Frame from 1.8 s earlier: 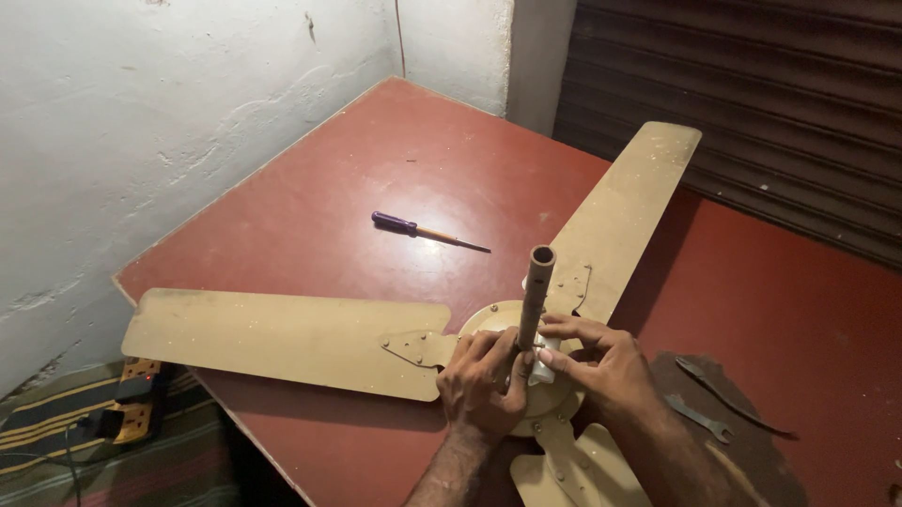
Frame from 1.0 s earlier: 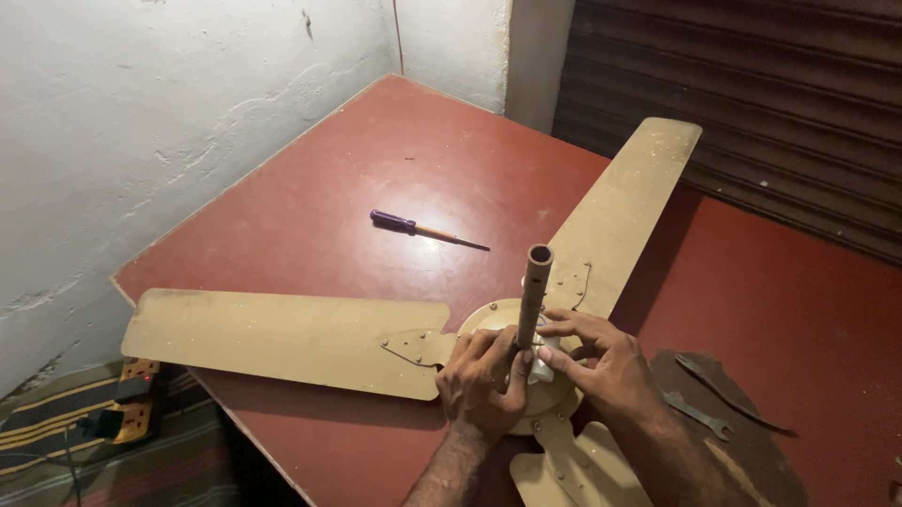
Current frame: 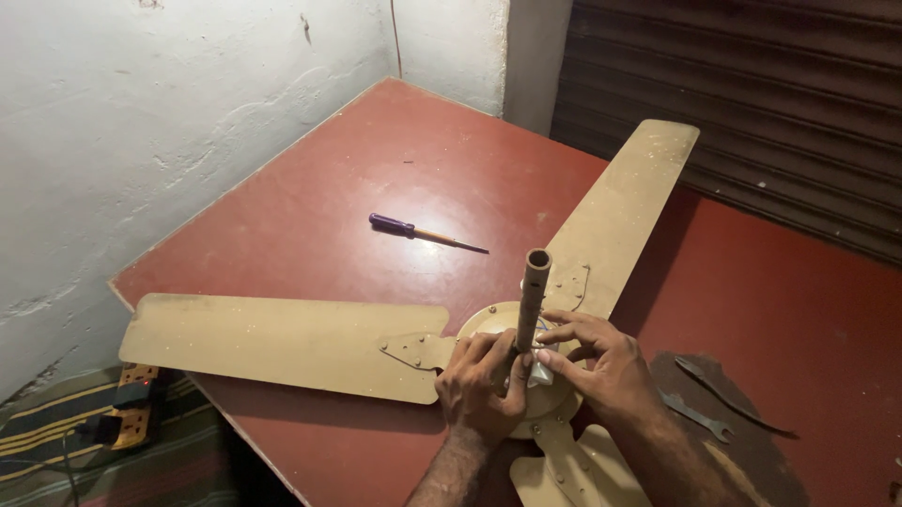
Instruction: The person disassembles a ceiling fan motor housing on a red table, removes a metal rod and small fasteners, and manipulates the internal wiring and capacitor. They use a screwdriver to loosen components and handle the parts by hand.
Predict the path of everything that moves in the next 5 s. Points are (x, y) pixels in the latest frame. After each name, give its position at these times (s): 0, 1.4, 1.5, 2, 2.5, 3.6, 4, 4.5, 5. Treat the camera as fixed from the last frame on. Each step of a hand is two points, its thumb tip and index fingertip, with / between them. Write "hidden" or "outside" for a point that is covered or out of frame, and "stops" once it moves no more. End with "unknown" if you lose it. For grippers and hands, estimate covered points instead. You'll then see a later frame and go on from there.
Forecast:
small metal nut: (543, 348) (545, 347) (546, 347) (546, 348) (549, 348) (550, 351) (483, 348) (431, 277) (430, 215)
beige three-blade ceiling fan: (517, 369) (521, 370) (521, 369) (522, 370) (524, 370) (528, 367) (541, 364) (619, 225) (619, 225)
left hand: (526, 355)/(521, 329) (526, 356)/(521, 329) (526, 357)/(523, 331) (527, 357)/(522, 330) (529, 357)/(522, 330) (529, 357)/(523, 326) (498, 355)/(500, 314) (390, 259)/(381, 230) (373, 226)/(350, 184)
right hand: (541, 358)/(541, 345) (548, 355)/(545, 337) (546, 355)/(544, 340) (548, 361)/(546, 347) (548, 358)/(547, 343) (554, 365)/(560, 346) (485, 363)/(492, 345) (422, 291)/(435, 279) (426, 220)/(435, 214)

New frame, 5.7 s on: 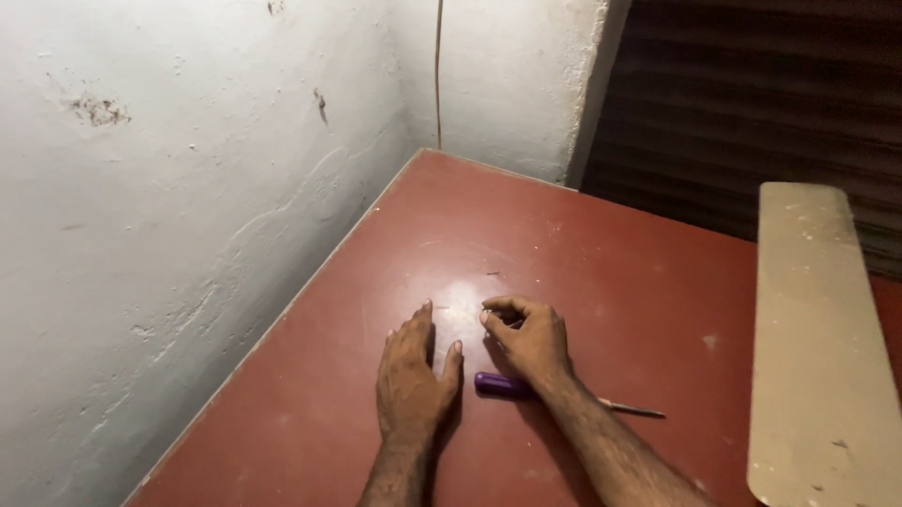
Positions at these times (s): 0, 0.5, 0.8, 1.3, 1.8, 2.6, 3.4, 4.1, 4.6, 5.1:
small metal nut: (485, 310) (474, 303) (472, 303) stops
beige three-blade ceiling fan: (825, 359) (825, 359) (825, 359) (825, 359) (825, 359) (825, 359) (825, 359) (825, 359) (825, 359) outside
left hand: (457, 347)/(424, 301) (454, 344)/(419, 298) (457, 343)/(422, 301) (458, 344)/(426, 303) (458, 346)/(424, 306) (459, 346)/(425, 307) (432, 311)/(423, 292) (633, 486)/(671, 449) outside outside
right hand: (484, 317)/(487, 307) (470, 311)/(475, 302) (469, 311)/(472, 302) (469, 309)/(471, 299) (468, 310)/(469, 299) (466, 313)/(472, 299) (545, 352)/(561, 321) outside/(678, 487) outside outside

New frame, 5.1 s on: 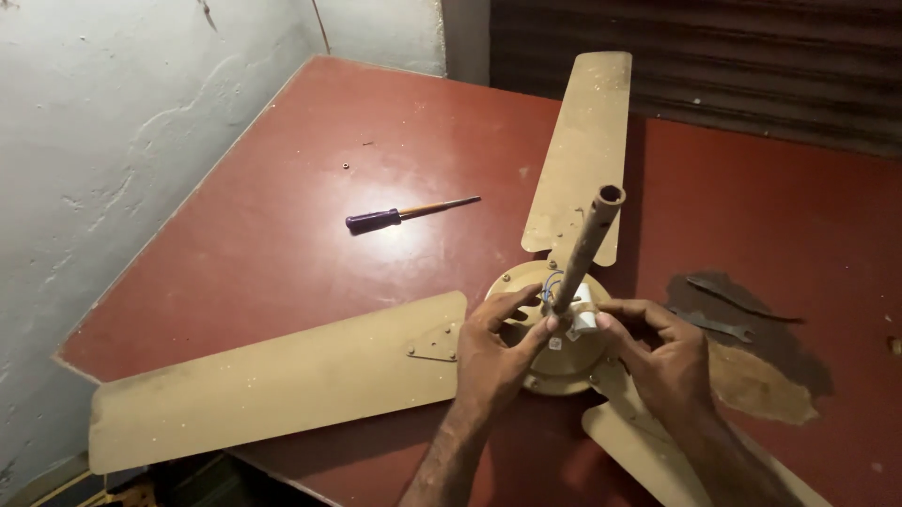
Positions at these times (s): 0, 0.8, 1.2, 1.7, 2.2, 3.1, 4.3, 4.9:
left hand: (557, 320)/(540, 282) (558, 320)/(551, 298) stops
right hand: (603, 321)/(600, 309) (591, 313)/(588, 299) (589, 315)/(586, 303) (587, 311)/(582, 302) (587, 309)/(584, 302) (586, 312)/(579, 307) (581, 313)/(576, 302) (582, 309)/(579, 309)

